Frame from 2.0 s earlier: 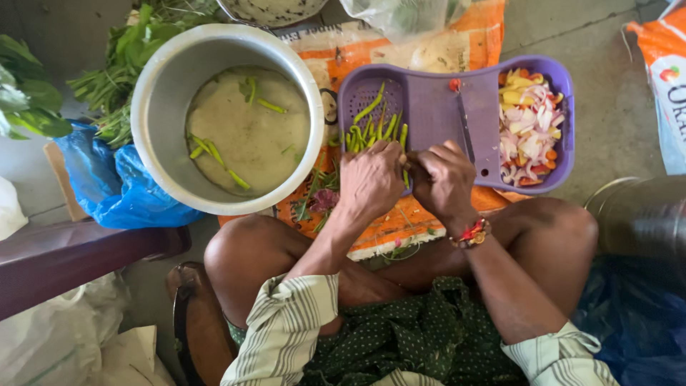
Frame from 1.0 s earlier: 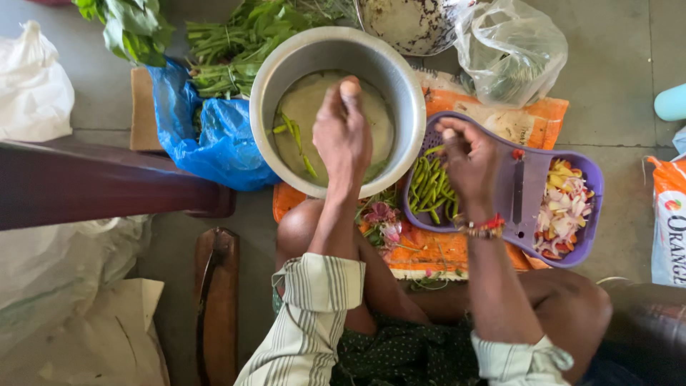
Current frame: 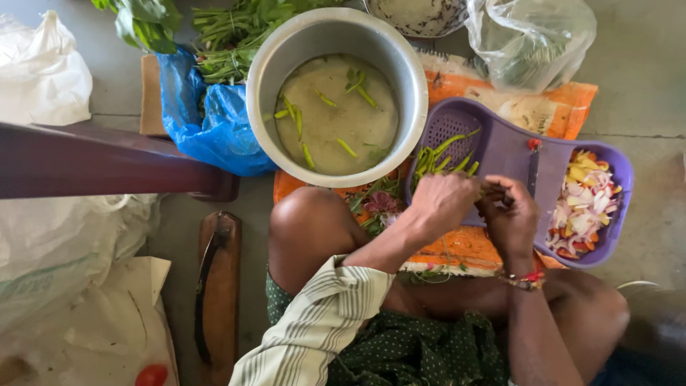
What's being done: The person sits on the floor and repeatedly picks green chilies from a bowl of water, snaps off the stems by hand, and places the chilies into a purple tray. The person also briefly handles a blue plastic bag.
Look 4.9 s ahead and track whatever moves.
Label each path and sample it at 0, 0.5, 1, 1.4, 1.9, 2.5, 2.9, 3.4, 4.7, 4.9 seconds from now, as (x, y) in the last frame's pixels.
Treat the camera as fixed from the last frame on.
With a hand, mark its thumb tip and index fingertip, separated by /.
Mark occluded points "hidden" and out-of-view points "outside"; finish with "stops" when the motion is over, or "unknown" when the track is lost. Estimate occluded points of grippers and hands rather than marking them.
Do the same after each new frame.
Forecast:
green chili: hidden (481, 188) (475, 168) (491, 179) hidden hidden hidden hidden hidden hidden
green chili: hidden hidden hidden hidden hidden hidden hidden (479, 158) (471, 174) (478, 172)
left hand: (462, 194)/(464, 191) (471, 193)/(470, 192) (459, 187)/(458, 185) (488, 153)/(492, 154) (369, 100)/(372, 87) (450, 161)/(452, 154) (452, 177)/(456, 180) (466, 162)/(467, 162) (453, 143)/(459, 143) (474, 173)/(471, 166)
right hand: (478, 191)/(487, 175) (485, 190)/(480, 186) (473, 187)/(475, 188) (501, 174)/(488, 172) (422, 138)/(410, 127) (479, 185)/(469, 179) (476, 181)/(476, 176) (488, 158)/(484, 151) (475, 183)/(479, 168) (477, 176)/(479, 166)

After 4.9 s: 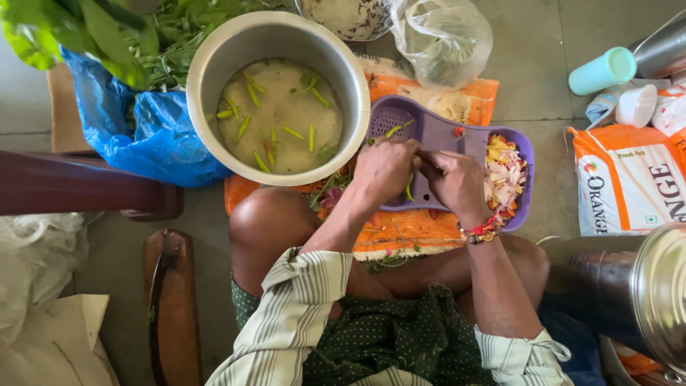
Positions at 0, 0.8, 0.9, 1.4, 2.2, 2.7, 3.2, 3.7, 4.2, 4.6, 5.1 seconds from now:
green chili: hidden hidden hidden hidden (429, 168) (397, 135) (363, 100) hidden hidden hidden hidden
left hand: (415, 160)/(410, 154) (314, 86)/(300, 70) (309, 83)/(286, 60) (367, 112)/(367, 105) (424, 160)/(427, 154) (394, 174)/(398, 173) (353, 97)/(360, 90) (418, 178)/(417, 173) (412, 172)/(412, 172) (429, 180)/(427, 194) (357, 126)/(364, 116)
right hand: (418, 163)/(419, 154) (366, 113)/(361, 92) (383, 103)/(381, 95) (380, 150)/(382, 153) (433, 173)/(429, 170) (402, 200)/(408, 201) (413, 200)/(409, 199) (430, 186)/(426, 180) (435, 182)/(430, 178) (438, 186)/(443, 185) (398, 203)/(392, 206)

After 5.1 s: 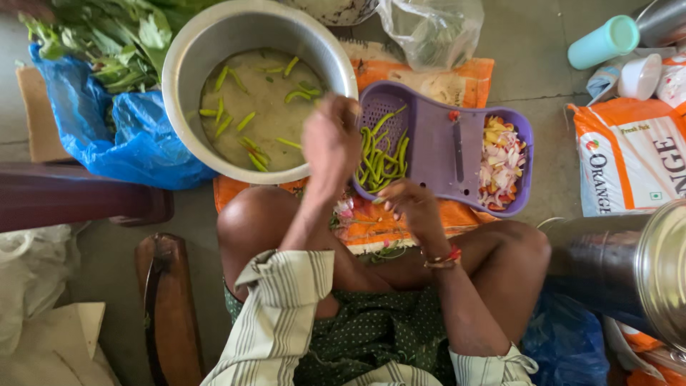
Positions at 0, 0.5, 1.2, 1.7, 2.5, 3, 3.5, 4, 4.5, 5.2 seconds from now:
green chili: hidden hidden (411, 160) (408, 163) (316, 84) hidden hidden hidden hidden hidden
long green chili: (384, 120) (384, 120) (384, 120) (384, 120) (379, 124) (377, 126) (429, 119) (451, 137) (452, 143) (453, 152)
left hand: (348, 112)/(355, 101) (357, 110)/(346, 95) (407, 160)/(406, 153) (402, 162)/(399, 155) (299, 79)/(313, 84) (315, 88)/(312, 73) (387, 128)/(393, 126) (421, 153)/(421, 153) (400, 161)/(400, 156) (416, 153)/(419, 155)
right hand: (395, 190)/(388, 193) (409, 171)/(411, 166) (417, 170)/(416, 164) (409, 167)/(409, 163) (350, 93)/(345, 90) (392, 124)/(381, 109) (425, 131)/(429, 131) (436, 150)/(445, 149) (409, 169)/(411, 165) (450, 153)/(447, 150)

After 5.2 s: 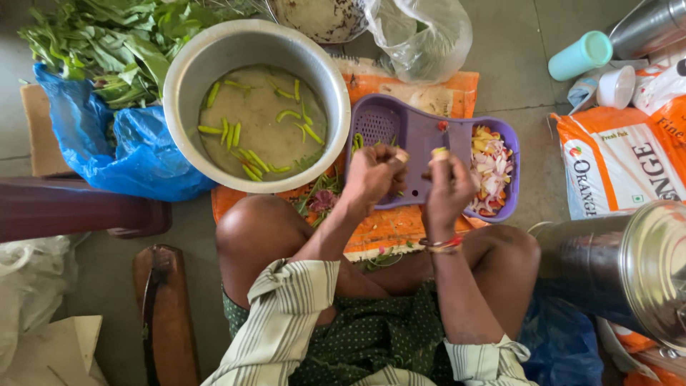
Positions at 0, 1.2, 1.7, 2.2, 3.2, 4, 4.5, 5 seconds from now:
long green chili: (439, 153) (411, 193) (363, 216) (317, 130) hidden hidden hidden hidden
small bunch of green chilies: hidden hidden hidden hidden hidden (409, 155) (409, 165) (406, 171)
left hand: (404, 156)/(407, 158) (394, 177)/(395, 157) (330, 117)/(327, 107) (281, 101)/(280, 89) (368, 145)/(366, 140) (392, 167)/(392, 157) (397, 164)/(395, 158) (404, 170)/(400, 172)
right hand: (436, 155)/(433, 152) (400, 177)/(403, 174) (348, 226)/(355, 212) (317, 156)/(324, 115) (398, 171)/(401, 165) (431, 164)/(436, 147) (410, 179)/(417, 153) (417, 168)/(414, 158)

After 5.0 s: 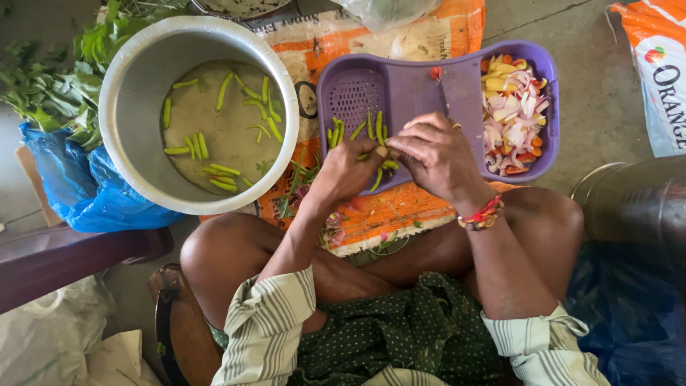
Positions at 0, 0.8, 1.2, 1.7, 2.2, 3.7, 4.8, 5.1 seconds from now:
small bunch of green chilies: (386, 153) (391, 141) (392, 155) (378, 128) (388, 134) (211, 113) (174, 89) (177, 95)
left hand: (386, 152)/(385, 152) (377, 147)/(381, 135) (384, 161)/(389, 130) (380, 134)/(381, 113) (384, 141)/(382, 126) (136, 107)/(133, 101) (157, 108)/(130, 91) (180, 112)/(176, 95)
right hand: (395, 150)/(388, 140) (410, 130)/(406, 130) (409, 123)/(387, 131) (408, 124)/(403, 124) (391, 137)/(397, 130) (219, 118)/(220, 88) (196, 73)/(199, 74) (181, 89)/(179, 90)

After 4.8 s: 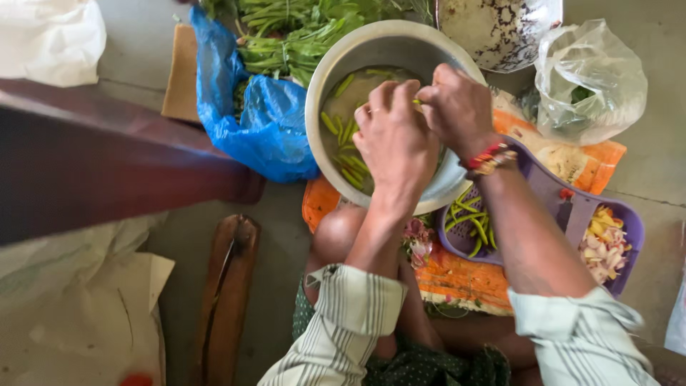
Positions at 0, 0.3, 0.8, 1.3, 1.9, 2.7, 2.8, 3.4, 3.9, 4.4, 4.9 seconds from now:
small bunch of green chilies: (418, 103) (425, 110) (438, 123) hidden hidden hidden hidden hidden hidden hidden hidden
slender green chili: hidden hidden hidden hidden hidden (529, 221) (528, 221) (530, 235) (521, 234) (511, 251) (503, 190)
left hand: (422, 115)/(411, 90) (425, 126)/(431, 111) (432, 108)/(437, 115) (389, 112)/(393, 94) (498, 207)/(510, 192) (517, 225)/(512, 225) (518, 231)/(512, 228) (520, 239)/(521, 229) (516, 237)/(516, 231) (495, 248)/(505, 244) (491, 177)/(497, 183)
right hand: (425, 97)/(424, 99) (443, 112)/(443, 112) (441, 125)/(445, 120) (481, 138)/(484, 130) (481, 212)/(483, 211) (525, 240)/(520, 230) (524, 236)/(521, 228) (517, 249)/(518, 246) (546, 246)/(536, 244) (511, 253)/(507, 249) (537, 194)/(524, 197)

